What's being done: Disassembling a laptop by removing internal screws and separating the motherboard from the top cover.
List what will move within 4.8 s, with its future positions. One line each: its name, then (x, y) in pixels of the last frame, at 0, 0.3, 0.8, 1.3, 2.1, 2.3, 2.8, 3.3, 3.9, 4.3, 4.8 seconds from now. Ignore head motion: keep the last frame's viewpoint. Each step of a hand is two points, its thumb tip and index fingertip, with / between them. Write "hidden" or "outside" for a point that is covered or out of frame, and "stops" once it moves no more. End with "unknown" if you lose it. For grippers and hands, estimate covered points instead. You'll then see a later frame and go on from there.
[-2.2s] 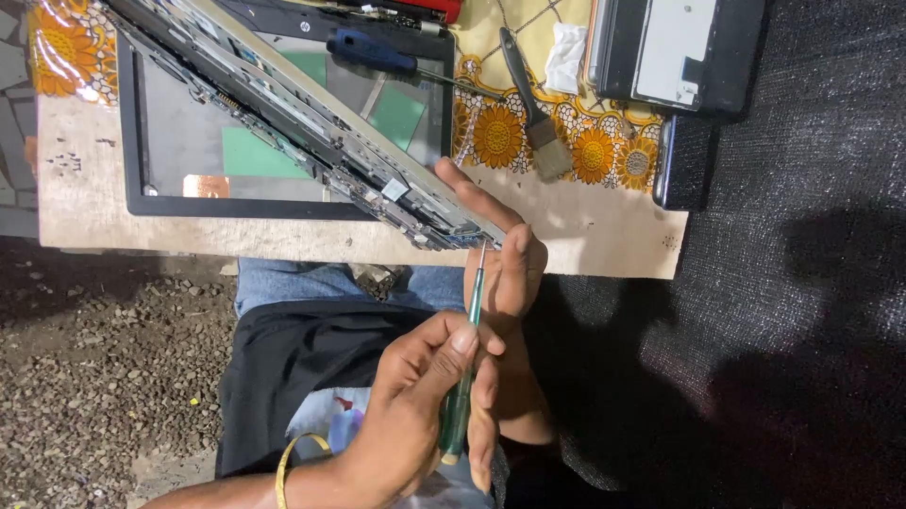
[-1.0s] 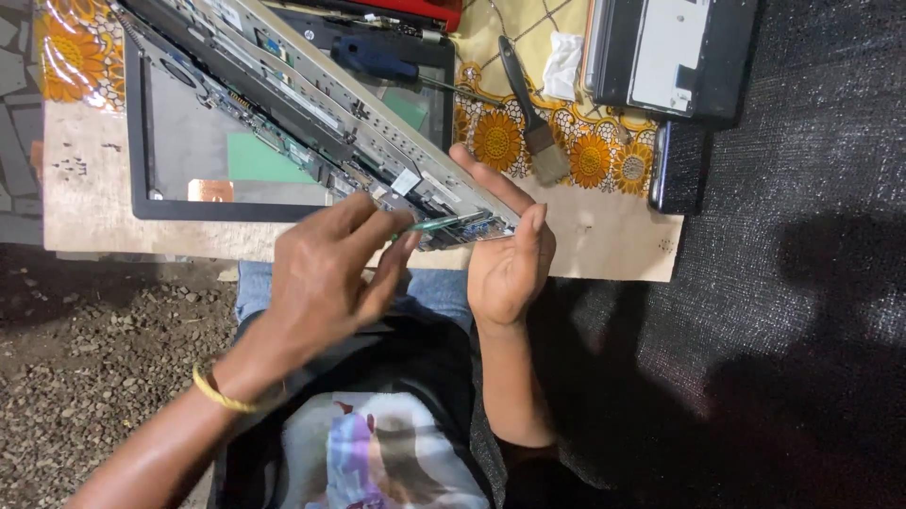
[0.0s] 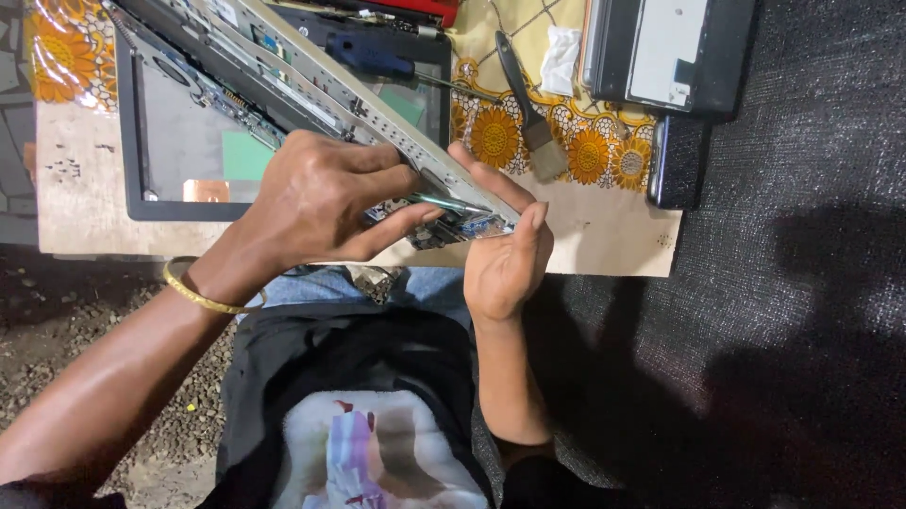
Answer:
laptop top cover with blue motherboard: (311, 102) (313, 96) (310, 90) (319, 88) (332, 111) (331, 117) (327, 135) (323, 131) (320, 128) stops
small green screwdriver: (429, 199) (429, 201) (437, 180) (424, 185) (400, 279) (381, 298) (418, 279) (436, 292) (424, 286) (436, 281) (421, 281)
left hand: (434, 207)/(407, 200) (439, 208)/(392, 205) (454, 189)/(407, 182) (426, 184)/(384, 189) (407, 293)/(397, 286) (381, 318)/(389, 290) (393, 338)/(417, 287) (442, 311)/(439, 276) (431, 294)/(420, 274) (451, 296)/(441, 271) (429, 294)/(432, 275)
right hand: (536, 209)/(474, 170) (535, 214)/(472, 168) (560, 174)/(491, 132) (567, 153)/(506, 113) (536, 146)/(519, 108) (533, 158)/(512, 129) (517, 185)/(501, 160) (516, 192)/(506, 176) (516, 191)/(497, 173) (507, 201)/(495, 186) (513, 192)/(501, 157)

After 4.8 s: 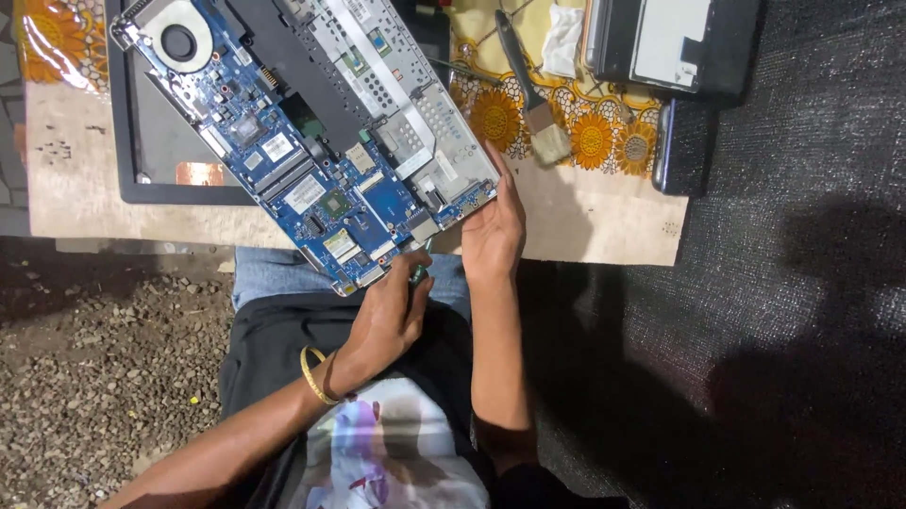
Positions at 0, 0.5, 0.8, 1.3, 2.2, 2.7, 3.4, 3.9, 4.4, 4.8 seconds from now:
laptop top cover with blue motherboard: (311, 113) (303, 110) (300, 109) (305, 103) (306, 117) (295, 125) (337, 140) (287, 154) (295, 123) (302, 119)
small green screwdriver: (419, 270) (429, 263) (417, 270) (358, 283) (294, 253) (299, 262) (66, 231) (68, 253) (125, 220) (131, 208)
left hand: (427, 283)/(430, 263) (430, 273)/(436, 242) (415, 287)/(422, 257) (353, 314)/(354, 279) (319, 256)/(331, 270) (331, 265)/(331, 269) (102, 218)/(109, 207) (112, 240)/(113, 230) (143, 233)/(130, 212) (161, 215)/(146, 205)
right hand: (514, 178)/(501, 142) (500, 172)/(488, 132) (501, 174)/(487, 140) (502, 171)/(490, 143) (463, 203)/(481, 196) (431, 206)/(438, 189) (499, 190)/(505, 163) (447, 166)/(453, 136) (447, 130)/(458, 117) (436, 156)/(469, 131)

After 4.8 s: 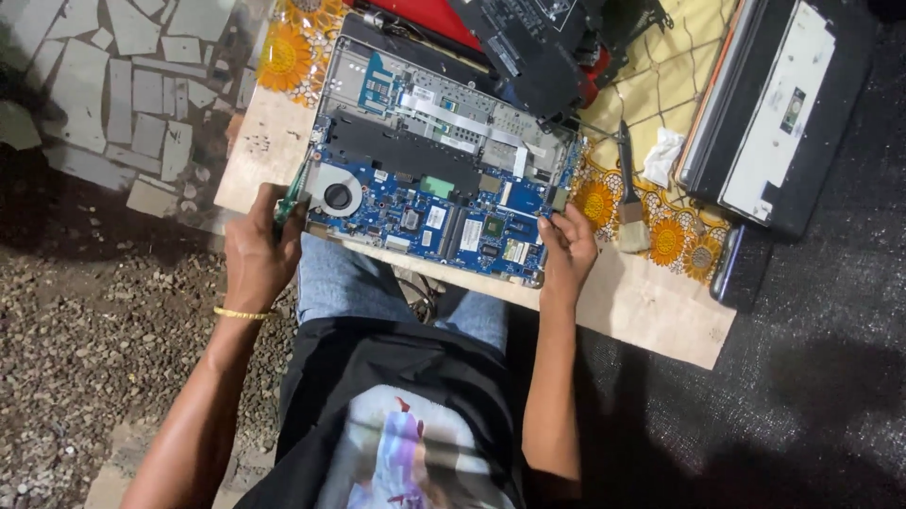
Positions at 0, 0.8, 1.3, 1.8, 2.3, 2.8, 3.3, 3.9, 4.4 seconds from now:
small green screwdriver: (289, 201) (259, 190) (276, 215) (396, 148) (406, 120) stops
large blue-handled screwdriver: hidden hidden hidden hidden (590, 121) (585, 118) (608, 178) (313, 289) (189, 273)
left hand: (305, 211)/(295, 200) (291, 196)/(291, 188) (284, 229)/(261, 213) (372, 151)/(376, 136) (302, 161)/(296, 146) (180, 275)/(188, 271) (218, 251)/(226, 244) (263, 287)/(235, 254) (151, 287)/(99, 286)
right hand: (540, 218)/(569, 204) (588, 229)/(593, 211) (556, 232)/(572, 209) (519, 208)/(522, 195) (599, 129)/(604, 108) (603, 132)/(607, 120) (646, 216)/(646, 205) (405, 291)/(394, 268) (393, 248)/(393, 156)

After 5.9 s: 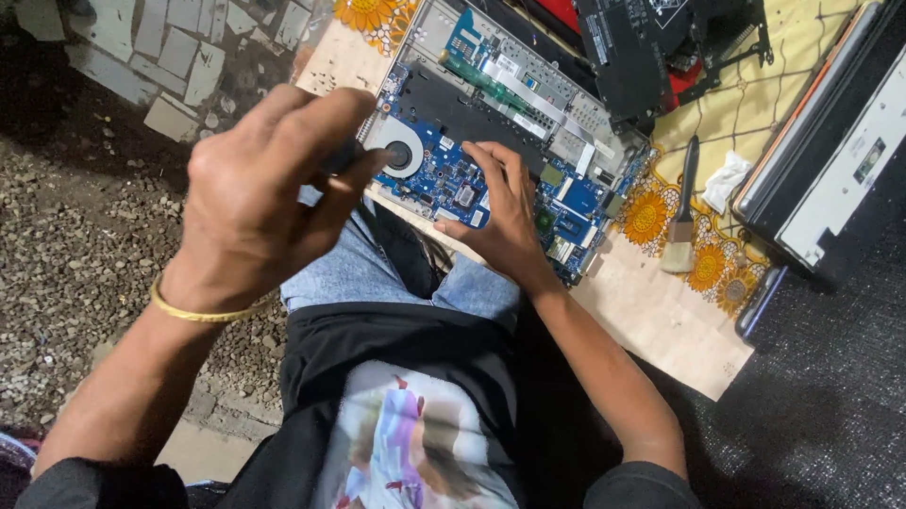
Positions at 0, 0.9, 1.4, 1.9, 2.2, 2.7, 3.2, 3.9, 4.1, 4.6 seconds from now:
large blue-handled screwdriver: (344, 156) (342, 175) (331, 181) (349, 174) (358, 166) hidden hidden hidden hidden hidden
left hand: (380, 148)/(355, 106) (372, 171)/(350, 137) (359, 179)/(336, 154) (375, 170)/(357, 146) (389, 163)/(375, 111) (443, 166)/(369, 165) (422, 173)/(383, 72) (403, 136)/(368, 208) (437, 116)/(373, 204) (420, 146)/(358, 168)
right hand: (437, 221)/(459, 148) (437, 220)/(461, 148) (432, 219)/(465, 138) (437, 219)/(466, 138) (438, 219)/(464, 139) (438, 219)/(463, 141) (390, 183)/(438, 87) (420, 182)/(431, 147) (437, 184)/(444, 158) (395, 166)/(415, 107)

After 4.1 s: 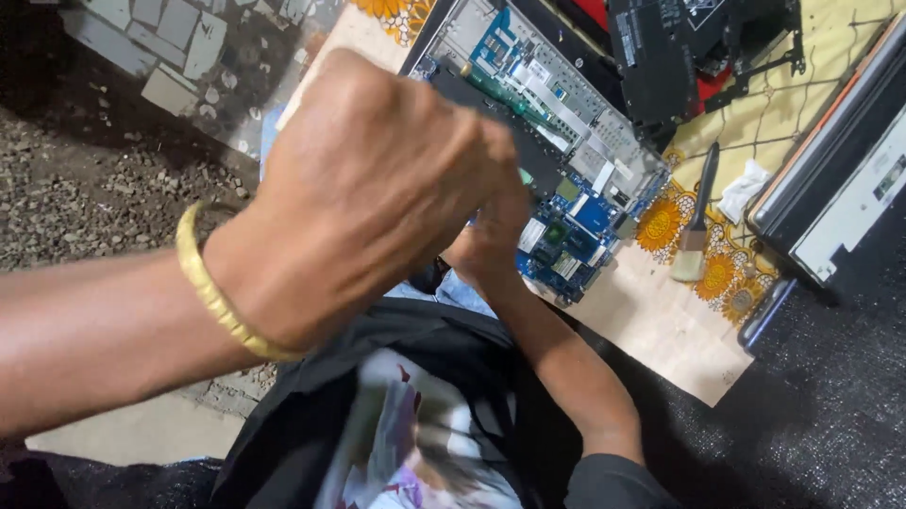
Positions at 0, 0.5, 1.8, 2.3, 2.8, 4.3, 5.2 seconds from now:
left hand: (461, 117)/(392, 211) (444, 151)/(377, 171) (443, 194)/(420, 231) (436, 226)/(427, 230) (499, 109)/(444, 172) (457, 210)/(384, 99) (396, 156)/(447, 142)
right hand: (453, 185)/(463, 159) (416, 170)/(441, 109) (443, 189)/(469, 133) (452, 186)/(468, 135) (425, 200)/(451, 142) (394, 180)/(430, 80) (409, 195)/(422, 99)

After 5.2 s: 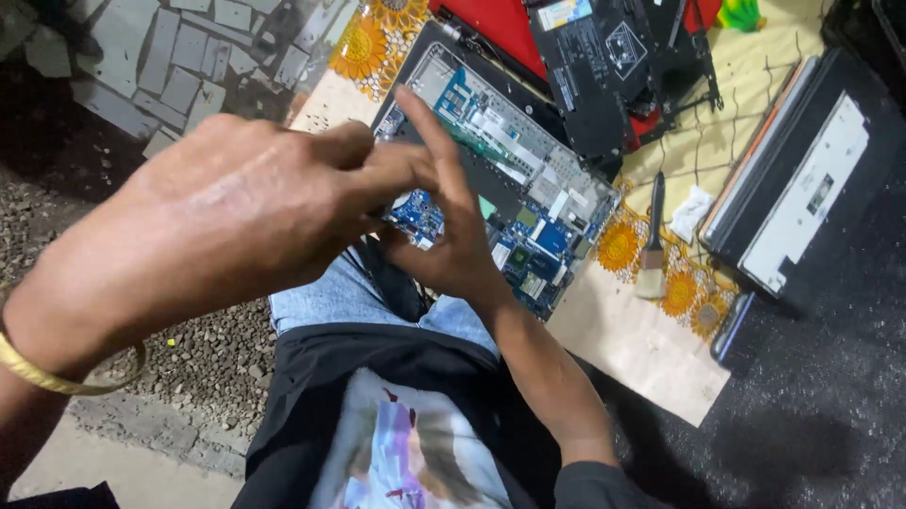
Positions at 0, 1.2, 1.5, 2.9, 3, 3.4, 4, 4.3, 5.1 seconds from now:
large blue-handled screwdriver: hidden hidden (340, 174) (27, 182) (15, 182) (253, 281) (301, 262) (306, 263) (308, 269)
left hand: (354, 188)/(397, 175) (372, 176)/(346, 155) (352, 155)/(294, 140) unknown
right hand: (372, 222)/(375, 142) (398, 204)/(409, 132) (400, 205)/(392, 175) (363, 136)/(357, 119) (397, 148)/(400, 126) (427, 244)/(455, 179) (417, 252)/(447, 174) (415, 258)/(445, 177) (423, 259)/(444, 186)

